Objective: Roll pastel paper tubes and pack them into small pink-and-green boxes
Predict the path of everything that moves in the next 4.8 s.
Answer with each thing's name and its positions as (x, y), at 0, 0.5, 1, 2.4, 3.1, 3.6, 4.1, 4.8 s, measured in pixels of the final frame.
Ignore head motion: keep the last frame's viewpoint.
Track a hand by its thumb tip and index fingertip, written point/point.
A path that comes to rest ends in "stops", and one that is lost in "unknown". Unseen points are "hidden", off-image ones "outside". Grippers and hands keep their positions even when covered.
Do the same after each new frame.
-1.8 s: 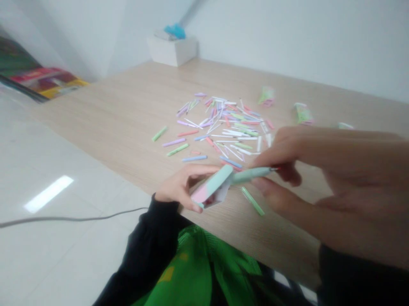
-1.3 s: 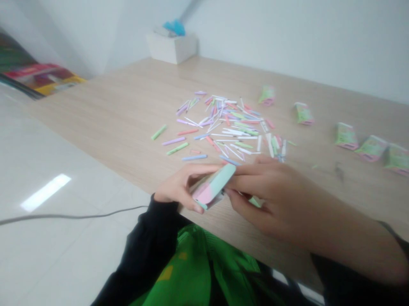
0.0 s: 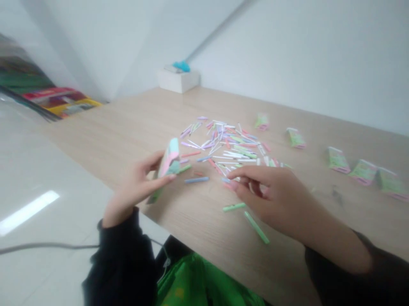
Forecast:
long pink-and-green pen box: (166, 167) (134, 151) (134, 150) (134, 150) (137, 148) stops
tapered purple pen barrel: hidden (202, 117) (202, 117) (223, 105) (323, 199) (308, 205) (305, 208) (295, 210)
left hand: (176, 174)/(175, 155) (156, 143)/(145, 138) (153, 143)/(144, 139) (154, 143)/(146, 139) (227, 178)/(231, 173) (243, 193)/(247, 191) (234, 189)/(238, 188) (209, 179)/(212, 182)
right hand: (234, 185)/(227, 188) (264, 183)/(264, 194) (215, 125)/(214, 125) (223, 108)/(224, 109) (322, 202)/(320, 201) (313, 209)/(304, 206) (298, 204)/(295, 207) (279, 208)/(277, 214)

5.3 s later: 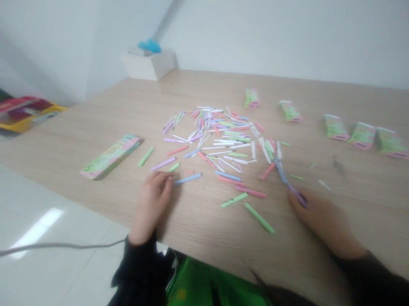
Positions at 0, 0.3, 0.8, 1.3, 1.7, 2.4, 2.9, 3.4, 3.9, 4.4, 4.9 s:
small pink pen plunger: hidden hidden hidden hidden (229, 189) (241, 193) (242, 196) (240, 195) (259, 206) hidden hidden
small lilac pen clicker: hidden hidden hidden hidden (252, 168) (252, 192) (252, 193) (247, 196) (267, 206) (289, 208) hidden
left hand: (170, 178)/(174, 177) (176, 173)/(178, 174) (184, 168)/(183, 173) (191, 165)/(190, 169) (232, 187)/(242, 183) (242, 192)/(247, 199) (244, 193)/(248, 202) (245, 191)/(242, 193) (261, 197)/(258, 208) (222, 189)/(221, 204) (193, 182)/(193, 195)
right hand: (291, 191)/(299, 203) (288, 192)/(298, 196) (264, 173)/(261, 172) (242, 164)/(240, 167) (253, 170)/(246, 164) (255, 190)/(252, 191) (257, 189)/(253, 192) (251, 196)/(241, 193) (271, 205)/(262, 202) (297, 215)/(282, 208) (301, 214)/(285, 207)

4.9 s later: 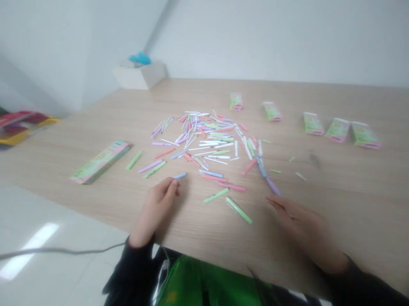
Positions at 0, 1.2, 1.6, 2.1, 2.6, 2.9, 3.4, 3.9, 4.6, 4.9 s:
purple pen barrel with clip: (151, 166) (150, 148) (191, 165) (229, 186) (234, 186) (233, 184) (221, 175) (222, 182) (204, 183) (192, 179)
small pink pen plunger: hidden hidden (258, 184) (241, 171) hidden hidden hidden hidden hidden hidden
small lilac pen clicker: hidden (272, 191) (266, 178) (248, 164) (244, 171) hidden hidden hidden hidden hidden
left hand: (177, 180)/(178, 193) (149, 153)/(157, 159) (192, 165)/(199, 173) (225, 193)/(229, 208) (231, 193)/(243, 196) (233, 190)/(245, 195) (219, 181)/(227, 187) (218, 188)/(224, 196) (201, 186)/(204, 198) (191, 182)/(194, 194)
right hand: (277, 203)/(265, 199) (277, 194)/(272, 190) (263, 176)/(262, 173) (249, 158)/(255, 155) (241, 170)/(245, 167) (245, 171)/(238, 172) (280, 168)/(275, 165) (268, 186)/(276, 194) (261, 150)/(258, 152) (241, 146)/(237, 148)

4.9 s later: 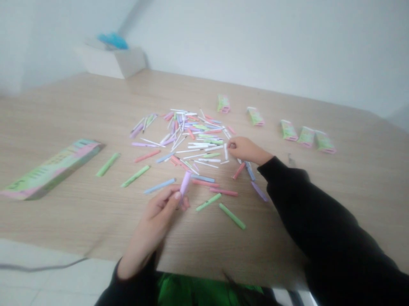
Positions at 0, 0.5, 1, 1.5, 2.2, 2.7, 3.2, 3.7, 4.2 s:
purple pen barrel with clip: (184, 187) (177, 184) (175, 182) (200, 195) (228, 210) (216, 215) (201, 211) (186, 208) (170, 204)
white pen refill: hidden (196, 150) (193, 156) (213, 178) (264, 191) (223, 207) (179, 193) (158, 190) (170, 182)
left hand: (183, 191)/(186, 204) (174, 190)/(179, 201) (172, 188)/(183, 188) (199, 199)/(208, 206) (225, 213)/(228, 222) (224, 214)/(224, 223) (178, 198)/(177, 218) (165, 195)/(162, 214) (174, 184)/(170, 207)
right hand: (230, 150)/(226, 151) (203, 151)/(198, 153) (199, 152)/(198, 161) (224, 180)/(221, 182) (283, 174)/(271, 192) (223, 202)/(218, 215) (242, 172)/(235, 169) (279, 166)/(273, 164) (284, 167)/(277, 166)

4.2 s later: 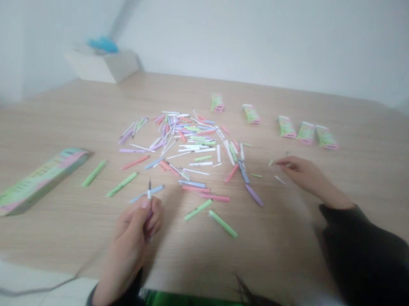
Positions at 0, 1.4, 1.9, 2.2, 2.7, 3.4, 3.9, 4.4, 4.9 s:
tapered purple pen barrel: (254, 195) (254, 195) (254, 195) (254, 195) (254, 195) (254, 195) (254, 195) (250, 189) (243, 185)
purple pen barrel with clip: (149, 217) hidden hidden hidden hidden (178, 227) (176, 227) (174, 226) hidden
white pen refill: (150, 192) (153, 188) (155, 187) (160, 187) (189, 195) (197, 209) (178, 199) (180, 193) (214, 211)
left hand: (152, 195)/(151, 219) (152, 190)/(153, 218) (154, 191)/(155, 217) (156, 192)/(158, 216) (186, 201)/(182, 225) (192, 216)/(189, 235) (177, 205)/(177, 226) (182, 201)/(183, 217) (212, 215)/(209, 239)
right hand: (280, 167)/(273, 166) (216, 142)/(219, 142) (219, 142)/(218, 145) (223, 133)/(219, 135) (204, 170)/(204, 178) (202, 199)/(203, 210) (240, 189)/(235, 183) (246, 186)/(249, 191) (249, 181)/(244, 175)

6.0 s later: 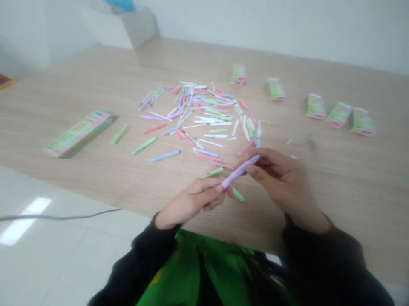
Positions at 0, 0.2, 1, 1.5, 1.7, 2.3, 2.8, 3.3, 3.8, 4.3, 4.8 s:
tapered purple pen barrel: (246, 166) (254, 167) (269, 169) (257, 167) (257, 166) (263, 161) (254, 164) (252, 165) (256, 164) (258, 164) (263, 156)
purple pen barrel with clip: (227, 182) (231, 182) (237, 178) (233, 190) (225, 201) (233, 173) (221, 188) (227, 181) (233, 176) (228, 177) (237, 173)
left hand: (228, 185)/(232, 199) (230, 189)/(232, 198) (231, 184)/(247, 176) (235, 197)/(241, 204) (226, 199)/(233, 210) (231, 175)/(235, 180) (230, 174)/(236, 193) (231, 173)/(234, 189) (234, 180)/(241, 186) (236, 178)/(245, 175) (240, 181)/(248, 182)
right hand: (242, 167)/(243, 164) (249, 169)/(247, 166) (253, 171)/(263, 171) (246, 170)/(242, 172) (249, 170)/(241, 170) (245, 166)/(247, 163) (240, 170)/(240, 167) (237, 169)/(237, 167) (241, 167)/(241, 167) (243, 167)/(244, 165) (248, 162)/(247, 162)

